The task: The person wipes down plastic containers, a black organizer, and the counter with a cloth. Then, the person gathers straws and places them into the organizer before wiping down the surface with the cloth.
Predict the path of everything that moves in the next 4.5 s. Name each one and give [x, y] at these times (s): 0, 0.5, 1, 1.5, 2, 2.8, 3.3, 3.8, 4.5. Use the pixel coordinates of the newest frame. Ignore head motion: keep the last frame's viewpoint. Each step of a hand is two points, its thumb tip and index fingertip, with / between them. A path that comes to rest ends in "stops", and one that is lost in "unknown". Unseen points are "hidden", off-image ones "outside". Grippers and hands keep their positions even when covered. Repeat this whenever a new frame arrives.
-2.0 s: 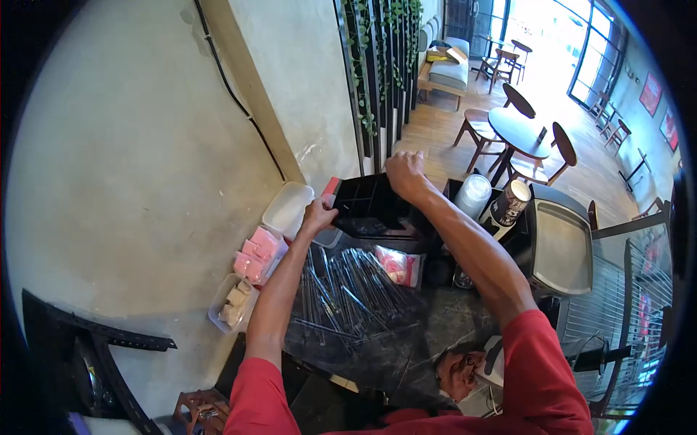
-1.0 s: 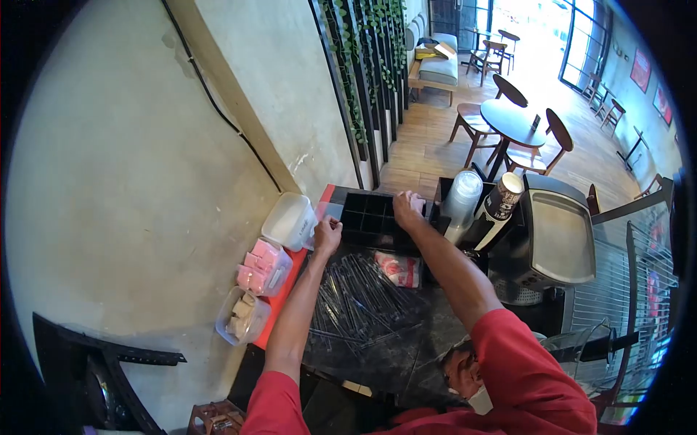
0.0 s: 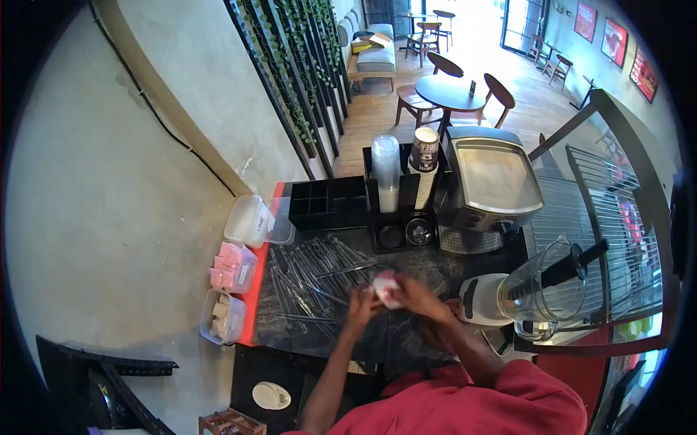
red and white plastic packet: [386, 288] [426, 284] [430, 269] [403, 244] [387, 238] [381, 218] stops
stack of black cup lids: [390, 235] [390, 235] [377, 258] [360, 287] [367, 329] [373, 327] [374, 258] [386, 229] [380, 229]
left hand: [375, 294]/[375, 289] [405, 276]/[399, 267] [401, 243]/[395, 219] [375, 290]/[365, 274] [373, 330]/[362, 319] [383, 328]/[373, 315] [377, 257]/[370, 255] [385, 231]/[376, 222] [375, 236]/[364, 223]
right hand: [389, 295]/[390, 287] [429, 295]/[427, 285] [439, 277]/[436, 269] [408, 251]/[409, 242] [389, 245]/[398, 225] [385, 235]/[375, 225] [399, 244]/[392, 233] [396, 230]/[396, 220] [398, 228]/[399, 220]

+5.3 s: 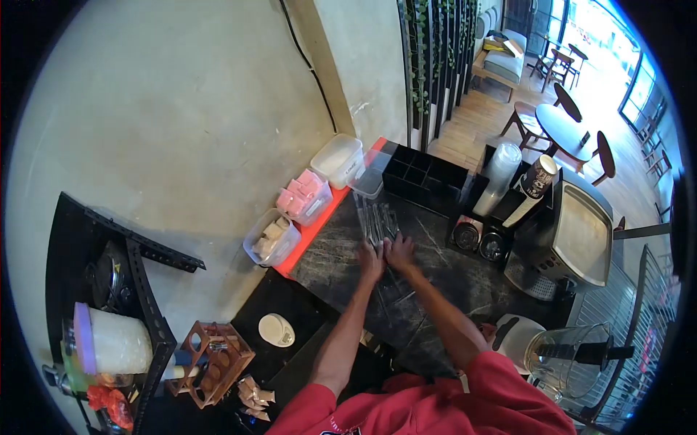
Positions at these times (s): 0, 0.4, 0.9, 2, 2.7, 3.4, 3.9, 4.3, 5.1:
bunch of wrapped black straws: [378, 226] [378, 214] [406, 227] [425, 144] [429, 155] [431, 154] [435, 169] stops
bunch of wrapped black straws: hidden hidden [407, 250] [407, 250] [407, 250] [407, 250] [407, 250] [407, 250] [383, 246]
left hand: [384, 242]/[362, 236] [368, 242]/[383, 238] [375, 238]/[371, 233] [446, 163]/[420, 135] [447, 160]/[439, 151] [446, 157]/[435, 149] [361, 206]/[351, 204] [345, 223]/[343, 225] [360, 275]/[359, 269]
right hand: [385, 240]/[400, 234] [373, 239]/[392, 232] [405, 248]/[413, 221] [427, 169]/[436, 150] [427, 179]/[443, 161] [436, 176]/[446, 160] [404, 248]/[417, 232] [388, 263]/[403, 240] [394, 267]/[402, 262]

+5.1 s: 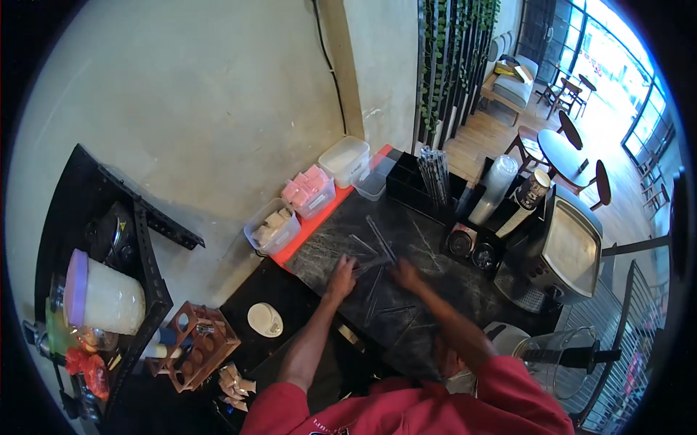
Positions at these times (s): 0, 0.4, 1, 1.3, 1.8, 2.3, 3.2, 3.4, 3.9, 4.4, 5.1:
bunch of wrapped black straws: [381, 245] [393, 270] [419, 238] [389, 224] [372, 220] [396, 251] [400, 264] [418, 267] [440, 155] [439, 156] [449, 168]
left hand: [356, 272]/[356, 267] [374, 285]/[366, 275] [401, 257]/[402, 255] [407, 248]/[398, 239] [390, 225]/[387, 226] [405, 265]/[402, 264] [412, 283]/[404, 278] [422, 299]/[416, 294] [352, 338]/[353, 338] [338, 342]/[339, 342] [397, 297]/[397, 295]
right hand: [389, 268]/[397, 264] [401, 295]/[410, 286] [409, 263]/[411, 258] [390, 259]/[397, 242] [417, 256]/[404, 255] [426, 235]/[421, 227] [390, 271]/[401, 255] [404, 250]/[409, 255] [429, 144]/[433, 154] [425, 149]/[429, 152] [430, 168]/[442, 150]

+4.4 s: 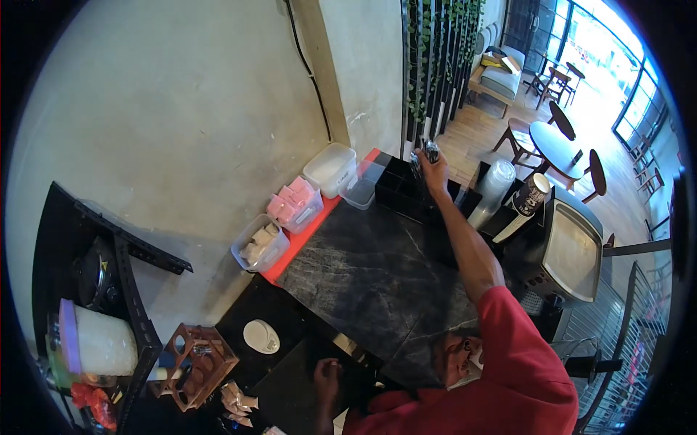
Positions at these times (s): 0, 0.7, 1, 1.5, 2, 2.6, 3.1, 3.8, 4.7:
bunch of wrapped black straws: [431, 159] [443, 170] [428, 181] stops
brown cloth: [456, 357] [456, 357] [456, 357] [456, 357] [456, 357] [452, 372] [400, 413] [377, 298] [265, 344]
left hand: [334, 361]/[336, 360] [392, 313]/[393, 311] [367, 336]/[368, 332] [347, 349]/[350, 346] [337, 355]/[341, 352] [400, 347]/[407, 335] [388, 389]/[388, 381] [308, 414]/[312, 408] [295, 433]/[298, 429]
right hand: [417, 154]/[420, 156] [422, 173]/[435, 154] [414, 159]/[426, 142] [416, 143]/[431, 135] [436, 145]/[439, 153] [443, 356]/[452, 352] [443, 397]/[444, 392] [372, 299]/[375, 278] [291, 344]/[285, 337]

